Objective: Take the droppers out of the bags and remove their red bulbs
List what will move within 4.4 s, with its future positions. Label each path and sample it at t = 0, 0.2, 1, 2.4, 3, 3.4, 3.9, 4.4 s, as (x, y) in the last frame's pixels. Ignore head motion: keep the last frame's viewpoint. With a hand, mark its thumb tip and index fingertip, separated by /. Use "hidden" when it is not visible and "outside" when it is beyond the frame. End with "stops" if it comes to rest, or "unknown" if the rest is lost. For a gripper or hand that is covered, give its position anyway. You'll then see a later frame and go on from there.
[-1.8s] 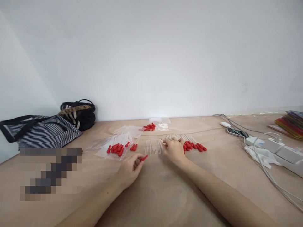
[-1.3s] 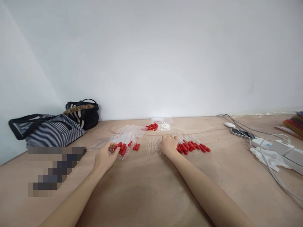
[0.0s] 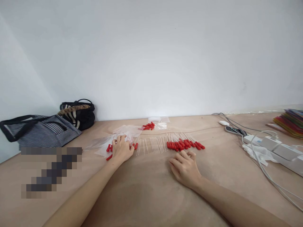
red rubber bulb: (134, 146) (130, 144) (153, 165) (114, 154) hidden hidden hidden hidden
clear dropper tube: (136, 139) (135, 138) (159, 165) (156, 144) hidden hidden hidden hidden
red rubber bulb: (136, 146) (136, 146) (136, 146) (136, 146) (135, 144) (154, 166) (156, 169) (155, 170)
clear dropper tube: (139, 139) (139, 139) (139, 139) (139, 139) (138, 137) (161, 164) (163, 167) (162, 169)
left hand: (132, 145)/(129, 149) (129, 146)/(128, 147) (151, 164)/(151, 170) (120, 149)/(121, 151) (133, 145)/(132, 148) (150, 168)/(151, 170) (154, 168)/(154, 173) (152, 169)/(153, 175)
right hand: (172, 162)/(171, 164) (172, 162)/(170, 164) (158, 164)/(158, 167) (159, 142)/(156, 143) (171, 158)/(170, 161) (163, 167)/(161, 163) (163, 169)/(164, 172) (163, 171)/(166, 175)

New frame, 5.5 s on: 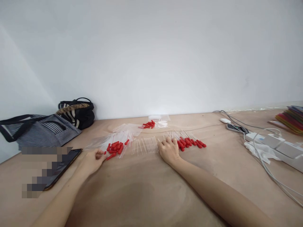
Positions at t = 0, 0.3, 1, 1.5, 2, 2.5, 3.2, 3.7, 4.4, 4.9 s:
red rubber bulb: hidden hidden (180, 144) (158, 164) (153, 162) (155, 165) (145, 158) (108, 148) hidden hidden
clear dropper tube: hidden hidden (176, 136) (157, 153) (161, 159) (163, 164) (163, 147) (160, 143) hidden hidden
left hand: (107, 154)/(104, 155) (105, 150)/(102, 153) (154, 162)/(154, 164) (160, 156)/(162, 162) (158, 164)/(158, 164) (155, 166)/(155, 171) (146, 160)/(149, 160) (111, 148)/(108, 147) (125, 152)/(126, 152) (154, 160)/(155, 162)
right hand: (161, 144)/(158, 142) (162, 146)/(161, 147) (181, 142)/(180, 142) (157, 167)/(158, 162) (163, 160)/(160, 156) (165, 164)/(166, 167) (170, 151)/(166, 151) (162, 141)/(162, 145) (179, 146)/(178, 147) (172, 146)/(172, 144)

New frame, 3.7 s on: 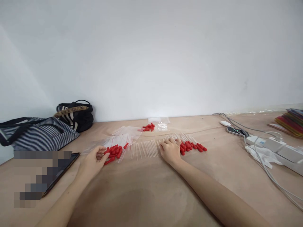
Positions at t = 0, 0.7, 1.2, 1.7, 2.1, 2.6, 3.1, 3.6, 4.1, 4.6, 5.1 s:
red rubber bulb: hidden hidden (173, 149) (154, 169) (152, 167) (155, 169) (151, 166) (153, 164) (120, 154) (119, 152) (131, 151)
clear dropper tube: hidden hidden (170, 139) (154, 152) (160, 166) (163, 168) (168, 155) (168, 147) (159, 147) hidden hidden
left hand: (109, 152)/(107, 151) (124, 157)/(126, 156) (153, 164)/(155, 167) (157, 159)/(155, 167) (155, 168)/(156, 170) (153, 169)/(153, 175) (151, 167)/(153, 169) (152, 167)/(153, 165) (127, 154)/(126, 153) (122, 154)/(118, 150) (126, 154)/(123, 151)
right hand: (162, 144)/(162, 149) (179, 150)/(179, 151) (172, 149)/(172, 148) (157, 175)/(156, 168) (163, 165)/(161, 164) (163, 169)/(164, 172) (175, 160)/(168, 157) (172, 147)/(170, 150) (161, 144)/(161, 148) (175, 150)/(174, 152) (181, 148)/(181, 149)

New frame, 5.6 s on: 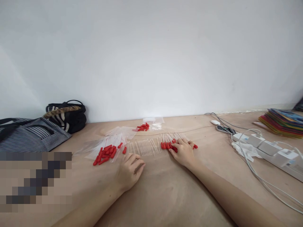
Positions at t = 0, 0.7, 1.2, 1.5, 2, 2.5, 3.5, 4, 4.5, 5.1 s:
red rubber bulb: (174, 148) (152, 159) (148, 165) (150, 167) (149, 167) (115, 151) (120, 154) hidden hidden hidden
clear dropper tube: (169, 140) (161, 153) (156, 162) (157, 166) (157, 166) (162, 149) (155, 147) hidden hidden hidden
left hand: (143, 163)/(144, 165) (159, 155)/(161, 159) (148, 166)/(150, 168) (149, 167)/(150, 173) (145, 164)/(145, 172) (119, 153)/(120, 148) (124, 151)/(122, 152) (117, 151)/(114, 154) (121, 154)/(122, 153) (145, 165)/(146, 167)
right hand: (171, 148)/(171, 148) (168, 151)/(166, 151) (160, 161)/(156, 159) (160, 165)/(159, 168) (162, 165)/(162, 168) (168, 153)/(164, 152) (155, 145)/(157, 149) (174, 151)/(173, 154) (176, 147)/(175, 148) (176, 142)/(176, 146)

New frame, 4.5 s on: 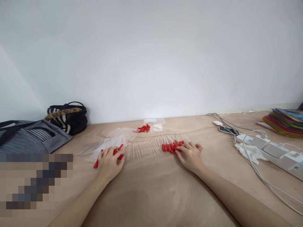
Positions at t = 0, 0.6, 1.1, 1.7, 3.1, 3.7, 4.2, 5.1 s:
red rubber bulb: hidden (177, 145) (153, 161) (146, 166) (115, 153) (116, 157) hidden hidden
clear dropper tube: hidden (172, 138) (148, 151) (155, 166) (161, 147) (156, 148) hidden hidden
left hand: (122, 156)/(123, 155) (146, 167)/(147, 169) (150, 163)/(154, 160) (146, 168)/(151, 169) (117, 155)/(116, 152) (122, 157)/(120, 155) (133, 166)/(134, 166) (143, 166)/(144, 166)
right hand: (178, 149)/(177, 150) (178, 144)/(178, 147) (157, 163)/(157, 164) (157, 166)/(156, 163) (164, 148)/(164, 152) (157, 146)/(158, 151) (175, 147)/(175, 147) (176, 148)/(174, 149)

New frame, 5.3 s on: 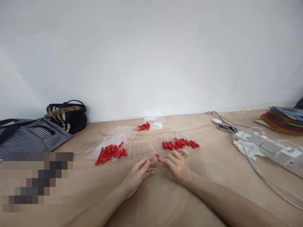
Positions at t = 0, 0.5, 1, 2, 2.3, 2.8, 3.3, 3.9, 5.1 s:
red rubber bulb: (159, 158) (147, 168) (144, 166) (111, 153) (111, 154) hidden hidden hidden hidden
clear dropper tube: (154, 148) (156, 164) (159, 164) (157, 145) hidden hidden hidden hidden hidden
red rubber bulb: hidden hidden hidden hidden hidden hidden (182, 143) (147, 161) (145, 167)
clear dropper tube: hidden hidden hidden hidden hidden hidden (177, 136) (153, 163) (157, 166)
left hand: (152, 162)/(154, 161) (151, 169)/(150, 171) (144, 165)/(142, 171) (116, 154)/(114, 154) (118, 152)/(116, 151) (150, 171)/(152, 174) (150, 171)/(151, 175) (152, 161)/(153, 166) (147, 167)/(149, 172)
right hand: (163, 161)/(160, 161) (158, 165)/(155, 159) (163, 164)/(164, 168) (158, 143)/(158, 147) (160, 143)/(161, 147) (178, 144)/(180, 143) (182, 140)/(182, 143) (154, 169)/(151, 164) (163, 165)/(161, 165)

